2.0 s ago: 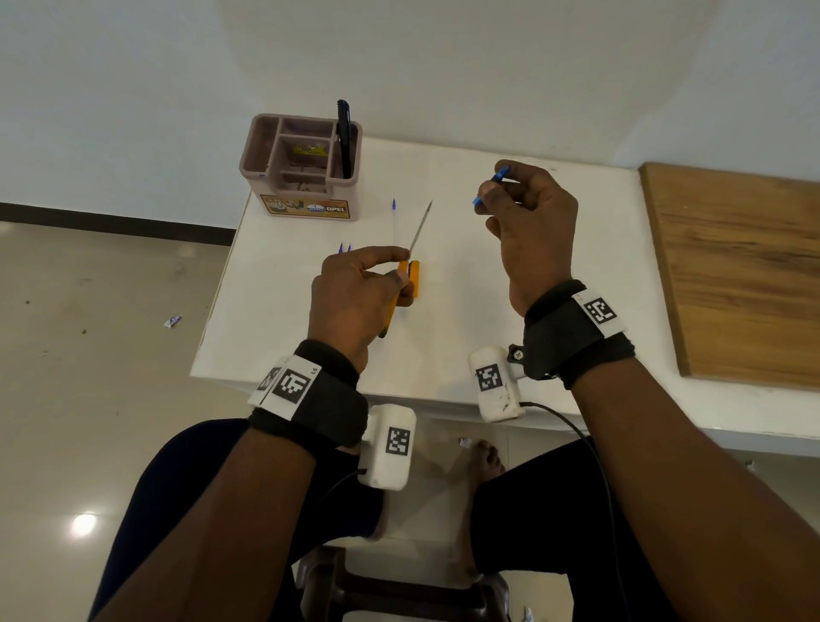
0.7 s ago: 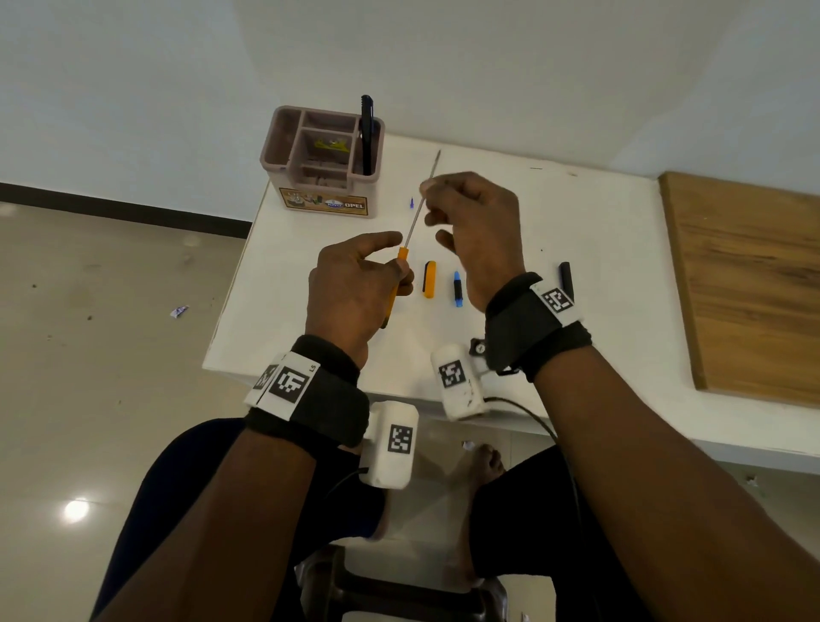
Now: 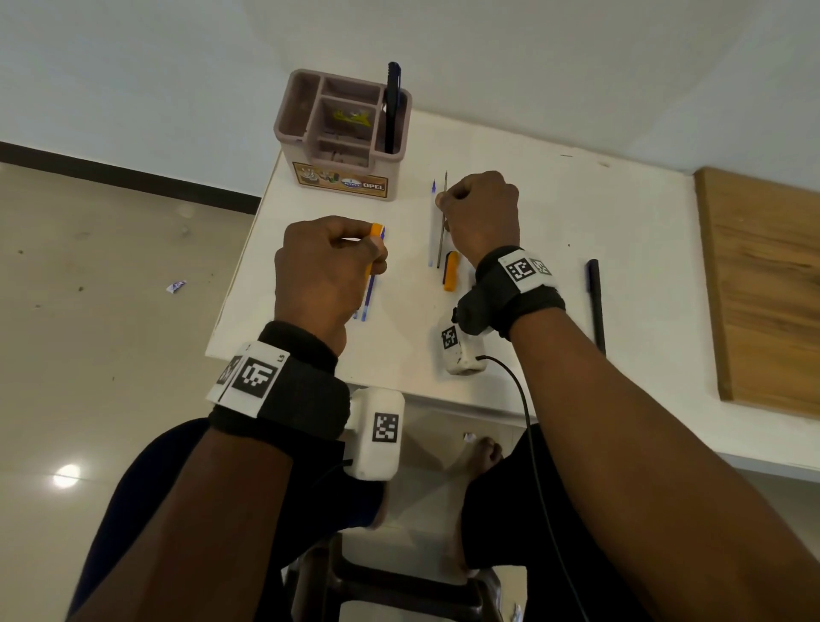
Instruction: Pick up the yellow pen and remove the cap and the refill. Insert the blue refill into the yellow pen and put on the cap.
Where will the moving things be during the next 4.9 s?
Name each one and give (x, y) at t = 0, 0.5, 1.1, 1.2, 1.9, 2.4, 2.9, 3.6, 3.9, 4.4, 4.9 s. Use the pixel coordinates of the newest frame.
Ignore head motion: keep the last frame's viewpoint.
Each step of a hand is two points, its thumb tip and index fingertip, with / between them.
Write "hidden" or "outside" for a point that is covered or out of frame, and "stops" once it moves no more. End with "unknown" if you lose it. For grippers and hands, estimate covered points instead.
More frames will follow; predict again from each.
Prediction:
yellow pen barrel: (370, 254) (355, 225) (352, 224) (363, 224) (381, 237) (393, 242) (469, 258) (482, 249) (467, 247) (488, 241) (541, 283)
black pen grip with blue tip: (481, 280) (481, 280) (481, 280) (481, 280) (481, 280) (481, 280) (481, 280) (481, 280) (481, 280) (509, 251) (648, 208)
blue ink refill: (370, 292) (370, 292) (387, 292) (392, 292) (411, 261) (470, 224) (637, 171) (602, 200) (566, 209) (609, 198) (797, 318)
left hand: (378, 234)/(374, 226) (358, 218)/(353, 205) (355, 213)/(352, 197) (364, 216)/(363, 201) (387, 220)/(386, 210) (398, 230)/(400, 217) (480, 248)/(481, 239) (492, 237)/(490, 225) (475, 239)/(478, 224) (493, 234)/(497, 219) (543, 286)/(540, 268)
right hand: (436, 194)/(439, 209) (402, 206)/(410, 223) (381, 253)/(397, 243) (382, 251)/(403, 241) (407, 248)/(419, 237) (444, 180)/(453, 219) (587, 136)/(576, 146) (515, 205)/(512, 207) (511, 220)/(509, 222) (510, 238)/(512, 218) (670, 202)/(671, 162)

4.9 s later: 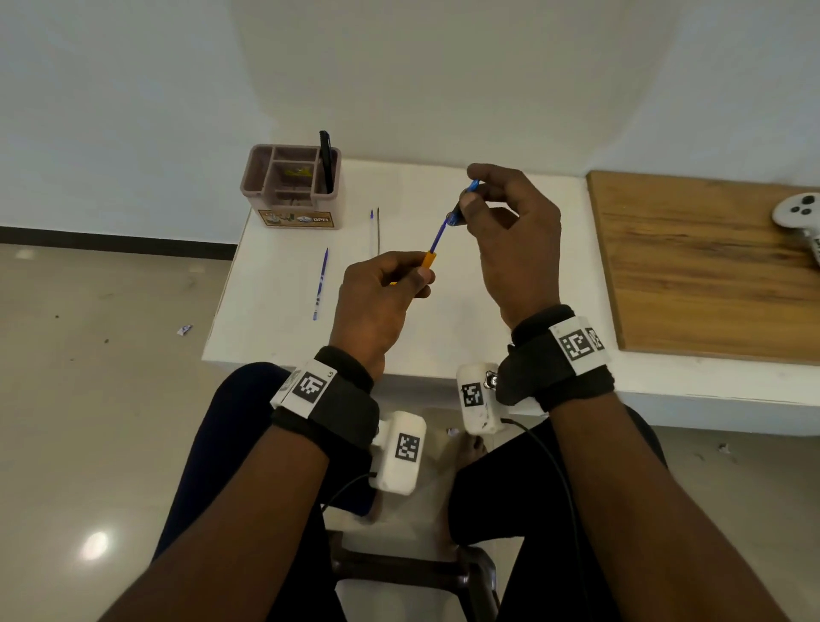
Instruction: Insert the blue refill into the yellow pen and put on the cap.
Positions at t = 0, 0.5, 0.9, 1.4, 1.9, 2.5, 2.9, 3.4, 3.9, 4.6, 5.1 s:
yellow pen barrel: (424, 265) (419, 269) (410, 261) (415, 258) (416, 259) (417, 256) (416, 255) (409, 254) (412, 256) (394, 273) (359, 268)
black pen grip with blue tip: (464, 203) (465, 203) (442, 205) (431, 227) (435, 236) (430, 230) (430, 230) (420, 226) (420, 230) (400, 229) (359, 244)
left hand: (422, 266)/(424, 256) (415, 271)/(418, 257) (407, 265)/(410, 253) (410, 262)/(413, 249) (412, 263)/(416, 248) (412, 259)/(416, 247) (413, 257)/(418, 247) (405, 257)/(411, 247) (405, 259)/(413, 248) (397, 260)/(394, 252) (357, 269)/(359, 261)
right hand: (479, 197)/(477, 173) (476, 199)/(475, 175) (452, 199)/(450, 177) (436, 219)/(437, 202) (434, 225)/(440, 233) (415, 211)/(435, 235) (413, 211)/(436, 231) (414, 214)/(417, 226) (408, 214)/(422, 233) (392, 220)/(409, 237) (386, 255)/(393, 255)

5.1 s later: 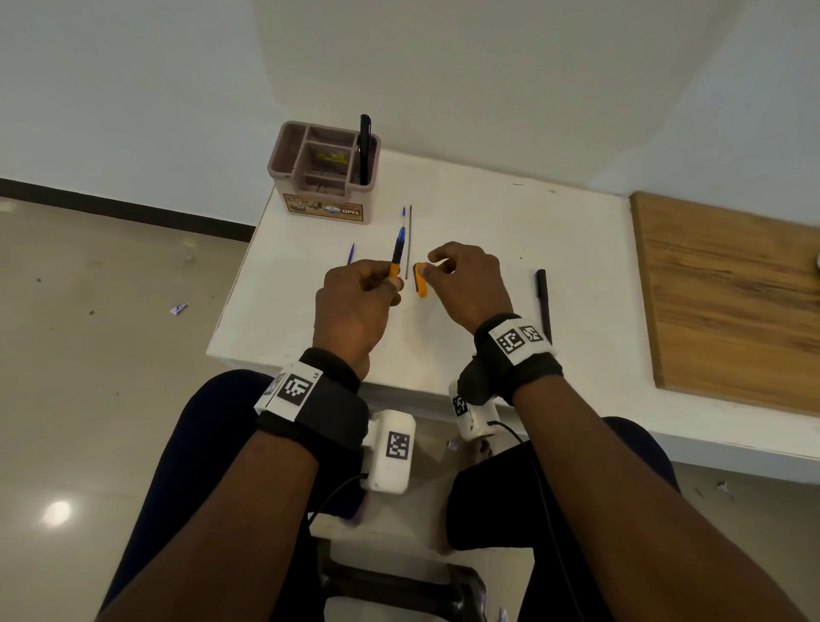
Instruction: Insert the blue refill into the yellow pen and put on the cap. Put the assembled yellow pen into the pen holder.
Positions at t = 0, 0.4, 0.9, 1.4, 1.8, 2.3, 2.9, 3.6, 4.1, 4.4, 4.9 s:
yellow pen barrel: (393, 272) (404, 274) (435, 283) (440, 276) (425, 252) (374, 132) (375, 149) stops
yellow pen cap: (420, 280) (425, 273) (474, 203) (456, 235) (440, 214) (388, 79) (375, 130) stops
black pen grip with blue tip: (398, 246) (410, 247) (449, 249) hidden hidden hidden hidden hidden hidden hidden hidden
black pen barrel: (545, 312) (545, 312) (545, 312) (545, 312) (545, 312) (545, 312) (545, 312) (545, 312) (541, 308) (484, 288) (431, 275)
black pen cap: (541, 285) (541, 285) (541, 285) (541, 285) (541, 285) (541, 285) (541, 285) (541, 285) (539, 276) (481, 247) (431, 229)
left hand: (394, 274)/(394, 264) (402, 275)/(404, 264) (434, 276)/(438, 267) (438, 275)/(440, 263) (422, 251)/(421, 241) (377, 233)/(367, 220) (383, 240)/(377, 226) (448, 282)/(456, 274) (445, 281)/(453, 273) (446, 272)/(452, 272) (432, 257)/(443, 256)
right hand: (423, 261)/(429, 260) (422, 276)/(431, 259) (466, 210)/(477, 178) (451, 243)/(457, 213) (433, 225)/(443, 185) (380, 101)/(383, 60) (392, 157)/(399, 121) (543, 304)/(558, 294) (532, 296)/(540, 286) (483, 276)/(490, 261) (461, 248)/(457, 238)

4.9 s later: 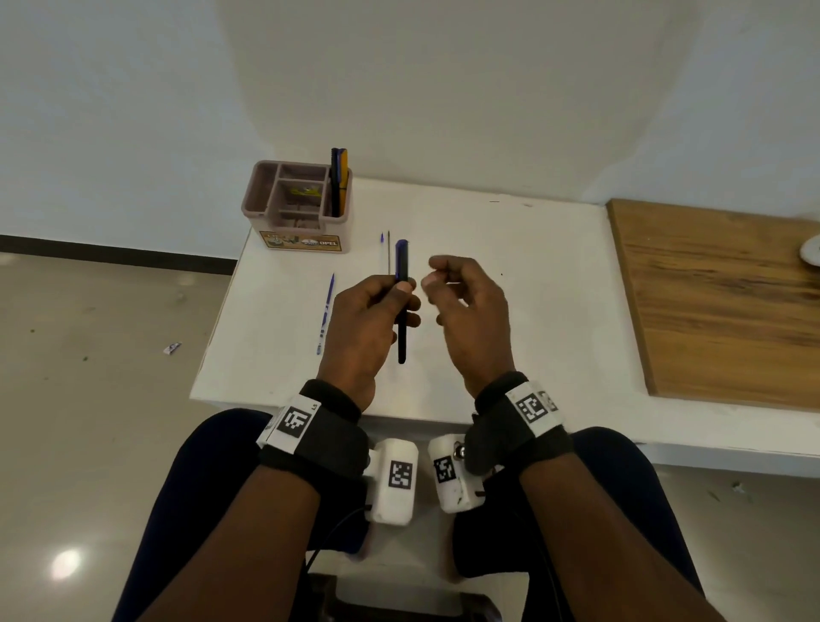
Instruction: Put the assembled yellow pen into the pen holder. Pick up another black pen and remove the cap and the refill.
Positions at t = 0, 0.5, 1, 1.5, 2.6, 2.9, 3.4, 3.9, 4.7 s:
black pen barrel: (402, 304) (428, 298) (381, 303) (391, 300) (431, 329) (427, 328) (426, 324) (427, 312) (428, 307)
black pen cap: (401, 258) (442, 267) (429, 271) (424, 305) stops
black pen grip with blue tip: hidden hidden (387, 272) (398, 262) (444, 272) stops
left hand: (405, 284)/(417, 282) (426, 287)/(439, 278) (376, 301)/(396, 299) (395, 291)/(398, 281) (439, 304)/(444, 303) (436, 302)/(439, 299) stops
right hand: (433, 274)/(429, 263) (454, 259)/(436, 267) (435, 259)/(430, 260) (434, 266)/(433, 277) (439, 271)/(448, 257) (439, 269)/(448, 245) (447, 274)/(444, 245) (437, 273)/(443, 248) (439, 273)/(447, 245)

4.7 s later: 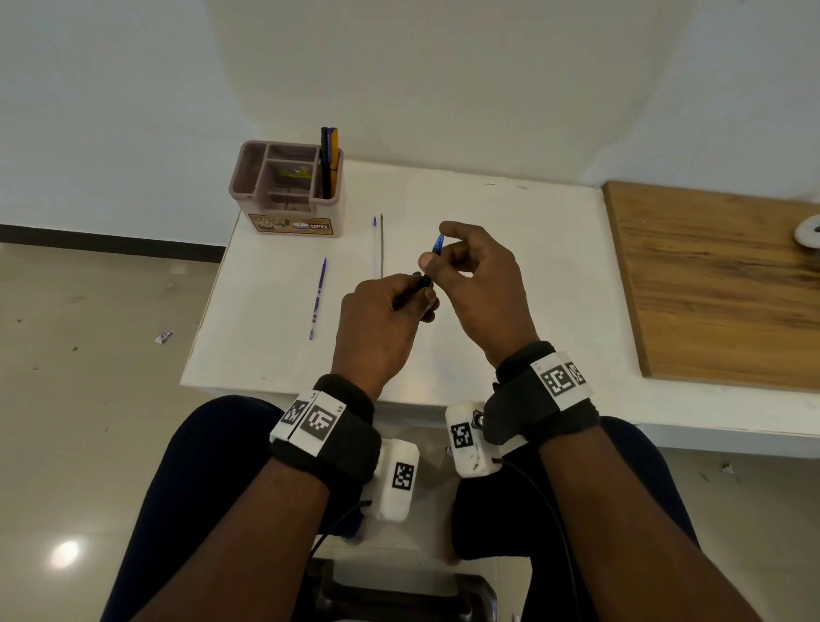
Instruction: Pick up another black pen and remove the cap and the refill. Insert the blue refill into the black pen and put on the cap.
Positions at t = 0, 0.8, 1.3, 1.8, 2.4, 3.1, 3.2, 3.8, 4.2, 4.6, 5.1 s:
blue refill with patchy ink: (318, 299) (318, 299) (318, 299) (318, 299) (318, 299) (318, 299) (318, 299) (318, 299) (318, 299) (326, 299) (370, 267)
black pen barrel: (422, 289) (421, 286) (423, 287) (405, 282) (407, 281) (398, 278) (373, 272) (310, 246) (283, 245) (278, 249) (315, 254)
black pen grip with blue tip: (436, 251) (436, 246) (446, 223) (465, 273) (464, 291) (464, 301) stops
clear refill with blue tip: hidden hidden (434, 258) (412, 253) (414, 250) (410, 226) (406, 206) (392, 247) stops
left hand: (428, 286)/(432, 282) (424, 289)/(425, 264) (424, 294)/(427, 273) (408, 288)/(409, 264) (410, 286)/(412, 260) (394, 284)/(388, 252) (375, 281)/(372, 256) (317, 257)/(310, 234) (293, 249)/(287, 237) (286, 252)/(279, 238) (327, 260)/(323, 245)
right hand: (432, 254)/(440, 226) (443, 256)/(442, 228) (454, 233)/(454, 208) (458, 277)/(467, 273) (459, 288)/(469, 288) (415, 224)/(407, 226) (415, 195)/(407, 201) (388, 236)/(405, 232) (345, 254)/(364, 262) (322, 281)/(337, 263) (379, 249)/(388, 270)

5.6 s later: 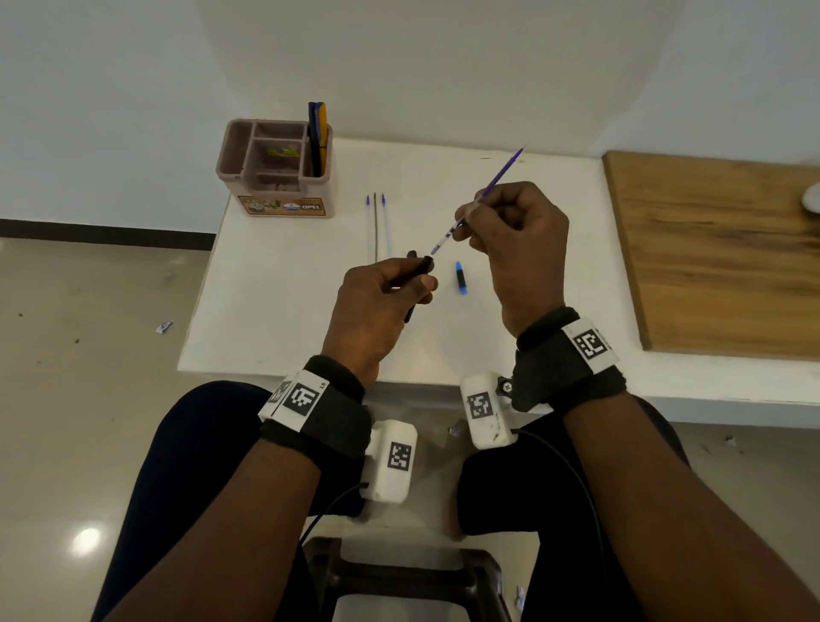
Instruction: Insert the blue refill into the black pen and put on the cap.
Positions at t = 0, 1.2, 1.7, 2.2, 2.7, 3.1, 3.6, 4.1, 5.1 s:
blue refill with patchy ink: (478, 200) (432, 226) (430, 237) (435, 239) (444, 244) (433, 254) hidden hidden hidden
black pen grip with blue tip: (460, 277) (460, 277) (460, 277) (474, 211) (464, 209) (444, 233) (439, 241) stops
right hand: (476, 211)/(479, 209) (439, 238)/(437, 248) (463, 257)/(467, 255) (484, 215)/(483, 192) (476, 208)/(473, 182) (451, 230)/(448, 205) (437, 236)/(443, 245) (442, 236)/(446, 246) (431, 233)/(448, 249)

